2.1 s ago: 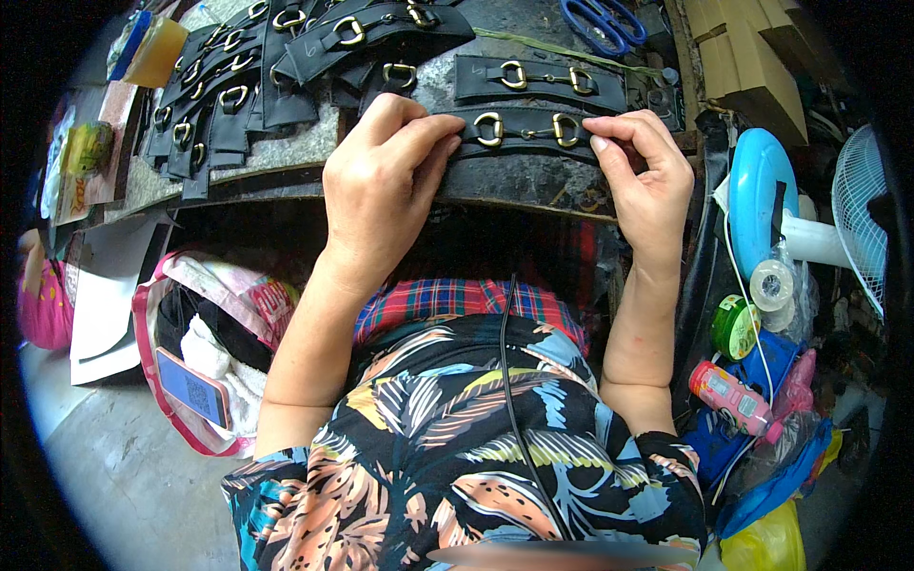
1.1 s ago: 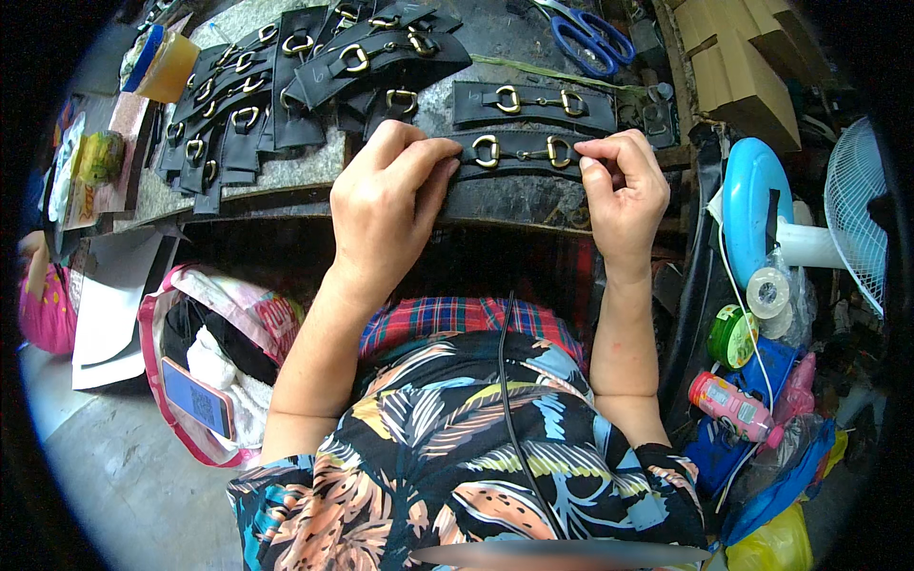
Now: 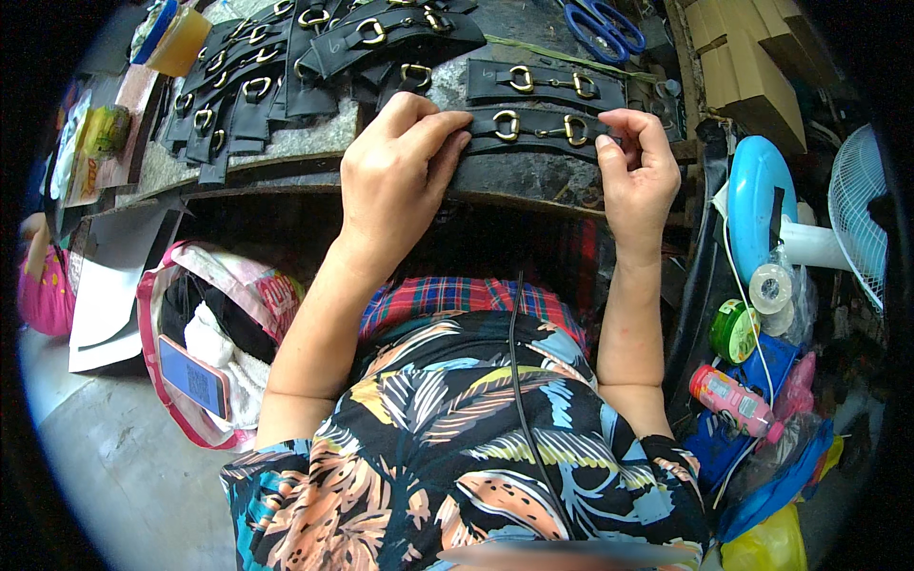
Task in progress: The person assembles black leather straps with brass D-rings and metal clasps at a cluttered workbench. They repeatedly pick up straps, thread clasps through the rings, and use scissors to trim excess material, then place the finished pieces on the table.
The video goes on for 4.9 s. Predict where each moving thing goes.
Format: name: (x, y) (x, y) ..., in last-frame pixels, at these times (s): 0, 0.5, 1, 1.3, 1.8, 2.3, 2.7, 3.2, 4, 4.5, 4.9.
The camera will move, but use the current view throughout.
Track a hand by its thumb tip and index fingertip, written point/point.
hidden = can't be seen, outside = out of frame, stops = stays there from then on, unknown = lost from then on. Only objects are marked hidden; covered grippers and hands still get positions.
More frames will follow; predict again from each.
brass horsebit clasp with thin black leather tabs: (541, 133) (542, 132) (538, 132) (538, 133) (553, 140) (560, 129) hidden hidden (515, 80) stops
blue-handled scissors: (591, 17) (591, 17) (591, 17) (591, 17) (591, 17) (591, 17) (591, 17) (591, 17) (652, 154) (646, 175) (648, 175)
left hand: (460, 136)/(465, 113) (463, 134)/(459, 119) (457, 135)/(457, 109) (455, 135)/(455, 107) (579, 149)/(595, 117) (585, 120)/(580, 110) (572, 116)/(564, 123) (559, 67)/(562, 81) (542, 44)/(549, 59) (547, 57)/(550, 71) (549, 62)/(553, 74)
right hand: (600, 140)/(601, 120) (624, 153)/(626, 134) (611, 156)/(622, 146) (612, 162)/(623, 159) (595, 155)/(609, 147) (599, 118)/(589, 111) (604, 113)/(593, 108) (593, 53)/(577, 64) (642, 205)/(665, 161) (632, 221)/(661, 180) (632, 195)/(650, 184)

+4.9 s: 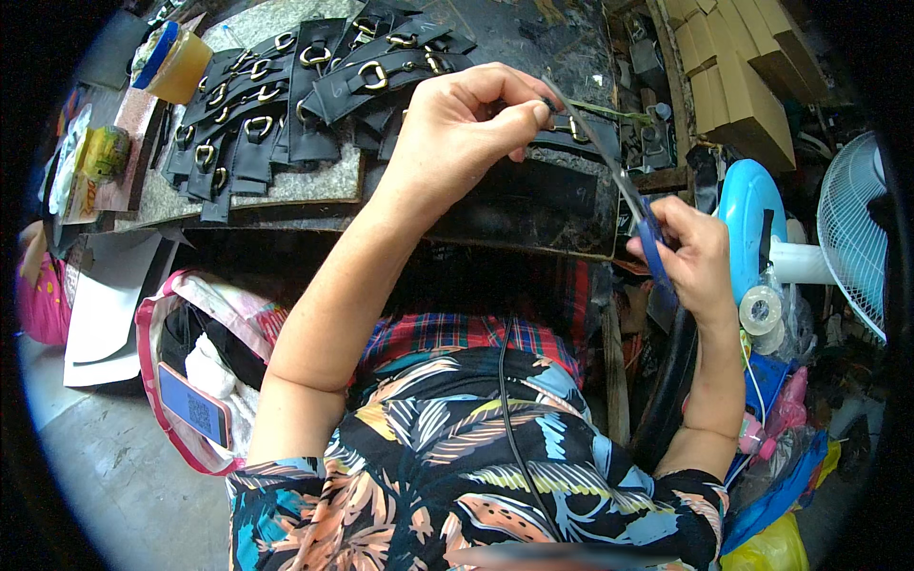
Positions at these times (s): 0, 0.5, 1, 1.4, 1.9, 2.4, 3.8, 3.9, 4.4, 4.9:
brass horsebit clasp with thin black leather tabs: (518, 126) (520, 125) (549, 158) (533, 177) (538, 179) (528, 172) (522, 159) (553, 176) (528, 188) (491, 177)
blue-handled scissors: (640, 214) (581, 65) stops
left hand: (547, 110)/(550, 121) (539, 137)/(544, 89) (554, 168)/(582, 122) (514, 184)/(536, 161) (460, 173)/(483, 152) (456, 175)/(451, 160) (507, 124)/(521, 129) (517, 128)/(526, 123) (527, 125)/(529, 126) (508, 103)/(515, 112)
right hand: (624, 235)/(642, 222) (585, 71)/(602, 60) (585, 167)/(599, 161) (608, 201)/(618, 199) (598, 189)/(613, 188) (516, 176)/(508, 153) (527, 144)/(533, 134) (538, 136)/(546, 126) (547, 144)/(539, 125) (572, 127)/(555, 101)

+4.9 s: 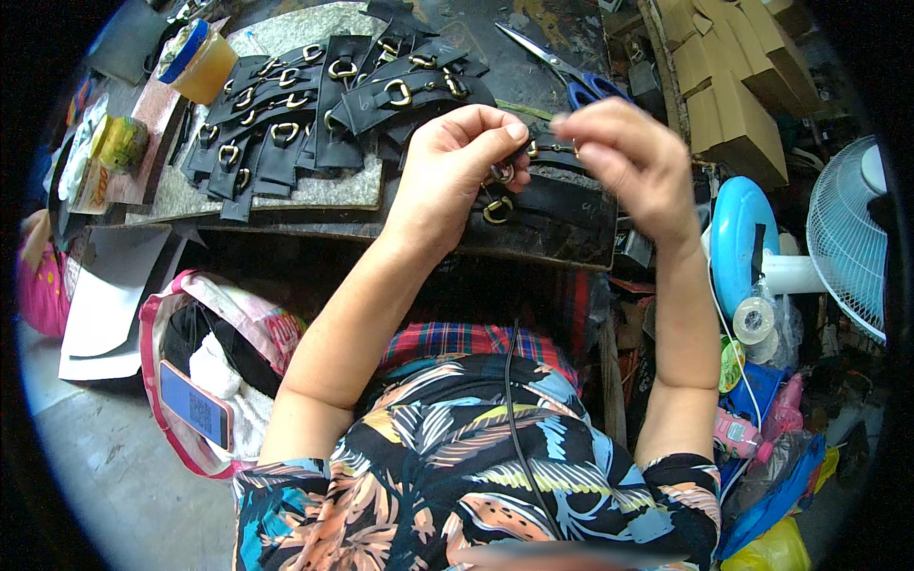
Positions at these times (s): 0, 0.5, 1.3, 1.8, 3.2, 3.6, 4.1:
brass horsebit clasp with thin black leather tabs: (500, 191) (495, 188) (494, 186) (491, 186) (562, 183) (537, 194) (533, 196)
blue-handled scissors: (574, 77) (599, 89) (621, 243) (619, 241) (595, 85) stops
left hand: (517, 123)/(523, 132) (506, 114)/(509, 121) (506, 114)/(510, 120) (503, 113)/(512, 122) (480, 169)/(495, 151) (467, 193)/(470, 183) (460, 196)/(464, 184)
right hand: (574, 147)/(560, 123) (611, 105)/(610, 96) (610, 279)/(622, 244) (602, 266)/(618, 252) (578, 180)/(570, 166) (586, 197)/(586, 186) (577, 208)/(581, 191)

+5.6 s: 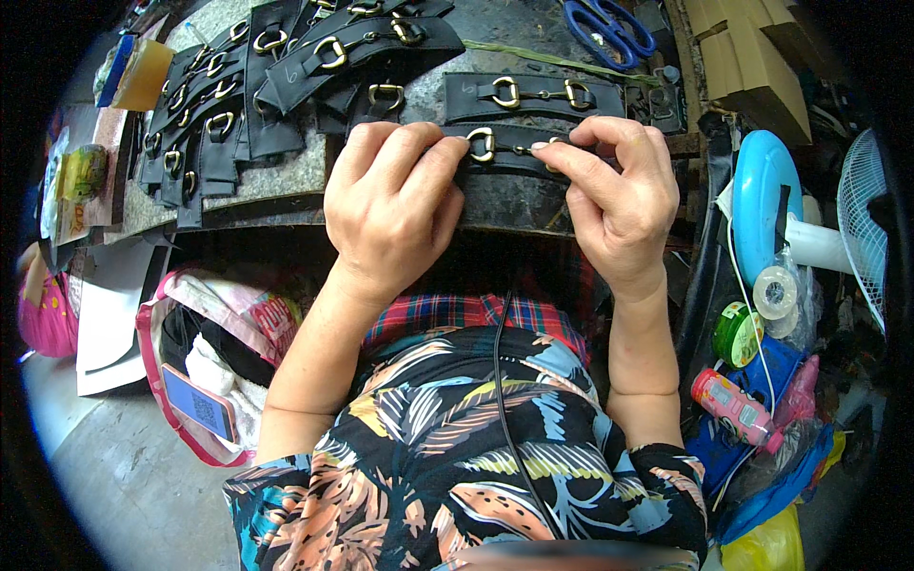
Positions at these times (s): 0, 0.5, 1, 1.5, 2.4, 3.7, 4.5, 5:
brass horsebit clasp with thin black leather tabs: (518, 150) (521, 149) (523, 146) (492, 151) (516, 151) (508, 166) stops
left hand: (439, 179)/(458, 142) (433, 176)/(463, 138) (396, 170)/(413, 120) (432, 159)/(417, 131) (506, 108)/(499, 98) (526, 104)/(526, 113) (527, 114)/(522, 121) (522, 93)/(524, 106)
right hand: (570, 173)/(548, 151) (566, 163)/(553, 148) (603, 154)/(602, 135) (482, 154)/(484, 139) (514, 126)/(519, 111) (538, 129)/(552, 110) (532, 124)/(544, 111) (528, 133)/(538, 122)

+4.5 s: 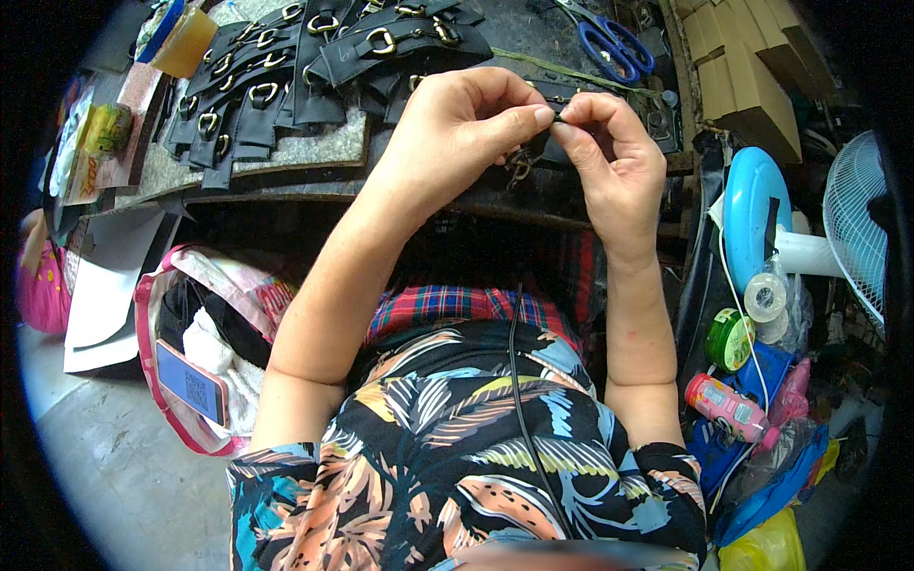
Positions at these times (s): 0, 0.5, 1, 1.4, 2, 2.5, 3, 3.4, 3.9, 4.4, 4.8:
brass horsebit clasp with thin black leather tabs: (520, 163) (524, 161) (518, 167) (533, 154) (527, 155) (530, 148) (538, 138) (548, 145) (545, 153) hidden hidden
wide black leather strap: (546, 148) (546, 148) (546, 148) (546, 148) (546, 148) (546, 148) (521, 134) (528, 142) (500, 134) (514, 123) (525, 132)
left hand: (546, 113)/(540, 121) (543, 95)/(541, 109) (535, 148)/(543, 85) (536, 149)/(543, 75) (532, 132)/(520, 74) (498, 98)/(496, 50) (486, 138)/(506, 108) (497, 138)/(509, 111) (475, 148)/(466, 124) (510, 139)/(501, 98) (506, 144)/(500, 95)
right hand: (550, 123)/(560, 112) (546, 129)/(555, 121) (560, 124)/(565, 112) (554, 122)/(567, 108) (544, 128)/(553, 106) (524, 159)/(525, 119) (530, 134)/(520, 109) (524, 144)/(523, 123) (508, 154)/(520, 143) (520, 146)/(533, 138) (510, 148)/(524, 119)

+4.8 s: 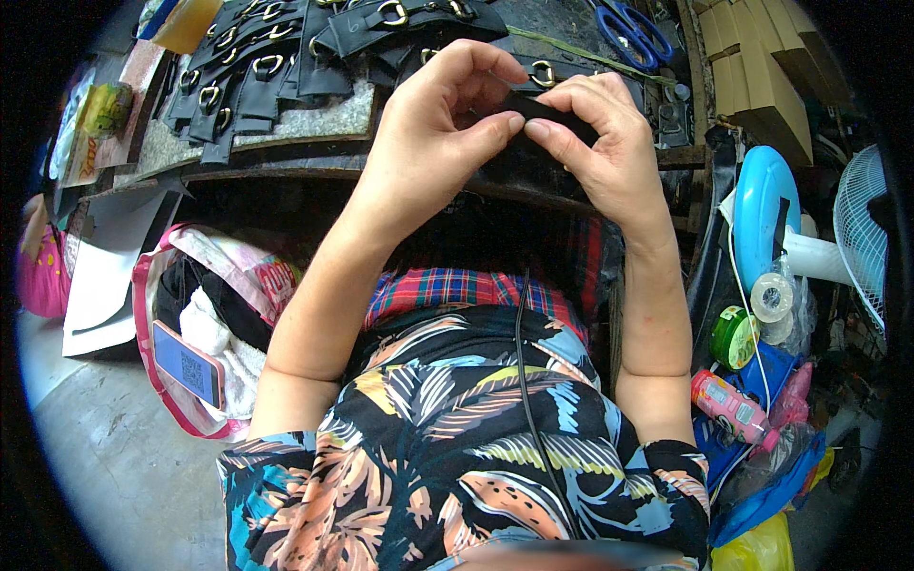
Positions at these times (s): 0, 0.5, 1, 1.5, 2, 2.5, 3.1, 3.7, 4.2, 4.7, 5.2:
brass horsebit clasp with thin black leather tabs: hidden hidden (580, 154) (580, 155) (575, 154) (559, 159) (556, 159) (558, 146) (556, 145) (563, 147) (566, 135)
wide black leather strap: (540, 111) (548, 110) (566, 105) (551, 117) (548, 108) (543, 120) (555, 146) (559, 139) (566, 140) stops
left hand: (520, 123)/(516, 73) (524, 124)/(531, 79) (532, 106)/(534, 72) (528, 105)/(531, 103) (534, 106)/(522, 104) (515, 121)/(516, 81) (495, 162)/(494, 155) (492, 164)/(515, 141) (540, 152)/(543, 140) (540, 147)/(542, 129) (541, 143)/(538, 123)
right hand: (524, 128)/(538, 99) (526, 122)/(545, 107) (543, 112)/(560, 104) (564, 99)/(558, 103) (553, 103)/(554, 105) (539, 139)/(540, 118) (551, 175)/(571, 143) (597, 153)/(602, 127) (616, 158)/(614, 138) (585, 156)/(593, 122) (595, 139)/(601, 125)

